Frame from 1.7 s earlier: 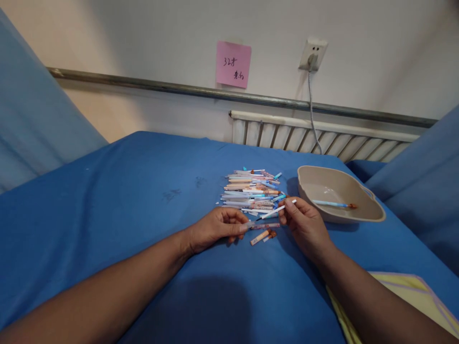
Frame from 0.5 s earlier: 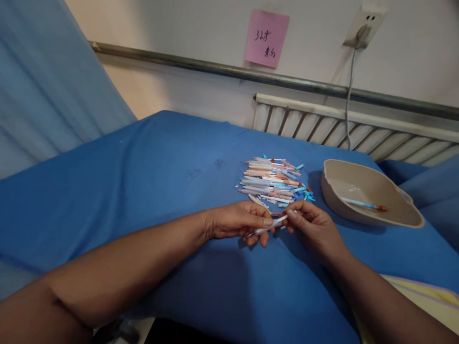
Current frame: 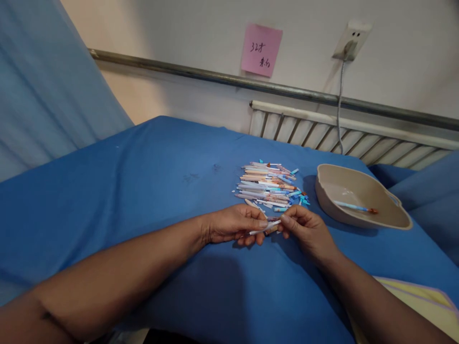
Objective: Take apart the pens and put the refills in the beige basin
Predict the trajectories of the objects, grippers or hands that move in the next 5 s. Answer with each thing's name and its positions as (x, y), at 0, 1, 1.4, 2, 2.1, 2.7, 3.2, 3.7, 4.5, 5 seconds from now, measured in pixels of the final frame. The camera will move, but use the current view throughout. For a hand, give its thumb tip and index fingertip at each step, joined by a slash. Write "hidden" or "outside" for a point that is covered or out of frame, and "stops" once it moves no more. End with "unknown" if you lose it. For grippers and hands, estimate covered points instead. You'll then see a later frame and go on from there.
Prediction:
white pen refill: (270, 226) (298, 201) (299, 206) (295, 206) (296, 205) (293, 205) (292, 207) (287, 213) (269, 231) (270, 227)
translucent gray pen front barrel: (259, 230) (235, 181) (237, 195) (241, 195) (241, 195) (247, 201) (247, 202) (247, 204) (247, 216) (251, 213)
left hand: (270, 224)/(268, 232) (243, 192)/(245, 190) (243, 203)/(250, 201) (253, 203)/(250, 206) (258, 202)/(254, 205) (268, 213)/(263, 211) (268, 216)/(263, 213) (267, 219)/(263, 215) (263, 236)/(263, 232) (264, 215)/(268, 229)
right hand: (281, 218)/(283, 225) (313, 193)/(311, 199) (311, 193)/(306, 199) (303, 197)/(301, 200) (304, 197)/(302, 199) (302, 200)/(303, 201) (301, 202)/(302, 203) (292, 208)/(294, 208) (276, 224)/(279, 232) (278, 222)/(279, 232)

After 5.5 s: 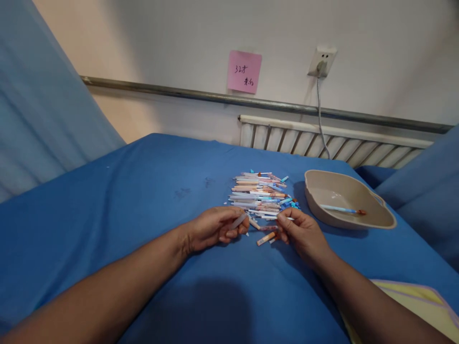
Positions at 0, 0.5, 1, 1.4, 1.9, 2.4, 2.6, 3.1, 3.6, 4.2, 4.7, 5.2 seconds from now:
white pen refill: (280, 218) (274, 219) (271, 222) (270, 224) (269, 226) (259, 239) (254, 249) (254, 250) (245, 208) (243, 209) (251, 220) (255, 228)
translucent gray pen front barrel: (239, 221) (235, 228) (232, 231) (232, 231) (234, 233) (239, 245) (241, 253) (241, 256) (239, 219) (238, 224) (240, 225) (244, 230)
peach patterned pen rear barrel: (266, 238) (266, 238) (266, 238) (266, 238) (266, 238) hidden hidden hidden (266, 237) (263, 229) (275, 217) (271, 225)
left hand: (247, 215)/(248, 227) (245, 224)/(246, 231) (245, 225)/(245, 233) (245, 226)/(245, 234) (246, 229)/(246, 237) (254, 238)/(254, 251) (258, 244)/(255, 260) (258, 252)/(263, 254) (245, 212)/(250, 209) (245, 211)/(249, 209) (251, 224)/(253, 224) (254, 229)/(257, 232)
right hand: (280, 217)/(281, 225) (277, 217)/(278, 225) (275, 220)/(277, 227) (275, 221)/(277, 227) (272, 225)/(275, 230) (264, 243)/(260, 239) (259, 256)/(253, 238) (259, 259)/(254, 226) (276, 230)/(272, 228) (270, 235)/(266, 232) (281, 214)/(276, 218) (274, 223)/(270, 226)

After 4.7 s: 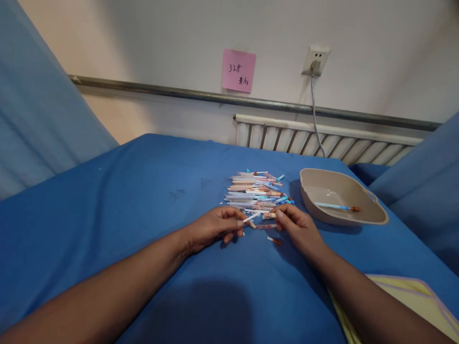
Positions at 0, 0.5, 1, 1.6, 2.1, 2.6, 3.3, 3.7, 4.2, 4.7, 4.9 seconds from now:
white pen refill: (247, 220) (250, 227) (251, 230) (250, 234) (253, 234) (252, 228) (252, 219) (252, 236) (250, 240) (241, 209) (240, 208)
translucent gray pen front barrel: (236, 225) (240, 230) (239, 233) (244, 235) (247, 236) (249, 235) (240, 228) (238, 243) (236, 247) (232, 219) (231, 219)
peach patterned pen rear barrel: (270, 216) (267, 224) (268, 225) (266, 228) (266, 230) (265, 231) (275, 223) (277, 228) (282, 226) (287, 224) (288, 229)
left hand: (246, 223)/(248, 224) (250, 229)/(253, 232) (248, 229)/(256, 230) (250, 236)/(257, 234) (255, 241)/(258, 234) (257, 235)/(256, 240) (252, 222)/(251, 228) (257, 233)/(258, 240) (257, 237)/(258, 244) (245, 209)/(242, 214) (243, 208)/(242, 213)
right hand: (277, 213)/(272, 217) (270, 223)/(266, 225) (268, 225)/(266, 227) (266, 232)/(263, 230) (267, 233)/(262, 232) (264, 234)/(262, 233) (279, 211)/(275, 213) (264, 228)/(265, 229) (262, 230)/(266, 240) (281, 205)/(274, 207) (278, 209)/(275, 207)

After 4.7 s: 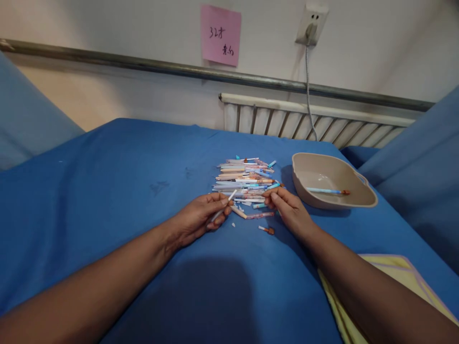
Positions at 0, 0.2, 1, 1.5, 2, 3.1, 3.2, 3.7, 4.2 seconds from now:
white pen refill: (227, 202) (227, 201) (219, 200) (231, 203) (238, 216) (244, 229) (243, 227) stops
translucent gray pen front barrel: (218, 214) (217, 214) (216, 216) (220, 215) (226, 221) (231, 233) (230, 231) (232, 226) (232, 226)
pink patterned pen rear barrel: (261, 216) (261, 216) (256, 218) (260, 207) (259, 211) (254, 226) (254, 225) (257, 223) (257, 223)
left hand: (231, 202)/(229, 207) (229, 201)/(229, 206) (222, 200)/(224, 198) (232, 206)/(231, 213) (239, 220)/(242, 222) (242, 242)/(248, 224) (242, 239)/(246, 223) (242, 233)/(241, 233) (243, 234)/(240, 234)
right hand: (271, 195)/(264, 197) (268, 200)/(264, 197) (264, 222)/(255, 217) (263, 213)/(259, 209) (265, 214)/(254, 212) (259, 230)/(252, 228) (259, 229)/(253, 228) stops

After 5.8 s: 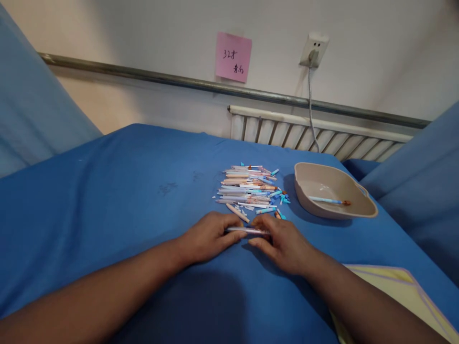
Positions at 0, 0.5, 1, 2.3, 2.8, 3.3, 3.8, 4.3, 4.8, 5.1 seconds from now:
translucent gray pen front barrel: (237, 229) (246, 234) (239, 230) (245, 221) (249, 217) (307, 165) (317, 180) (310, 191) stops
pink patterned pen rear barrel: (258, 232) (255, 236) (256, 232) (264, 220) (265, 208) (328, 160) (333, 185) (328, 195) stops
left hand: (247, 235)/(244, 239) (246, 240)/(245, 239) (249, 235)/(245, 240) (241, 223)/(237, 230) (246, 225)/(245, 230) (304, 173)/(294, 175) (311, 184)/(311, 183) (312, 169)/(307, 170) (223, 201)/(224, 202) (234, 213)/(243, 212)
right hand: (254, 239)/(254, 235) (253, 235)/(257, 244) (257, 236)/(255, 237) (270, 208)/(262, 213) (269, 201)/(264, 206) (277, 189)/(266, 198) (266, 207)/(255, 206) (268, 204)/(261, 210) (285, 190)/(274, 199) (280, 188)/(274, 198)

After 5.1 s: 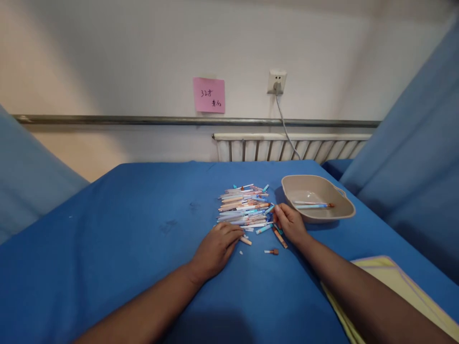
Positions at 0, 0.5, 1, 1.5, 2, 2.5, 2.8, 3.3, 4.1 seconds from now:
plain peach pen front barrel: (243, 239) (242, 243) (253, 264) (243, 231) (257, 241) (206, 225) (207, 226) (240, 228) (224, 229)
left hand: (240, 240)/(248, 237) (243, 246)/(243, 245) (257, 266)/(255, 270) (249, 231)/(249, 231) (266, 242)/(268, 246) (216, 226)/(214, 225) (214, 227)/(211, 233) (246, 232)/(246, 232) (228, 218)/(232, 219)
right hand: (276, 208)/(273, 217) (282, 240)/(283, 245) (271, 224)/(276, 229) (281, 227)/(284, 233) (274, 250)/(274, 250) (273, 246)/(274, 246) (273, 247)/(274, 247) (271, 242)/(272, 242) (264, 230)/(260, 228)

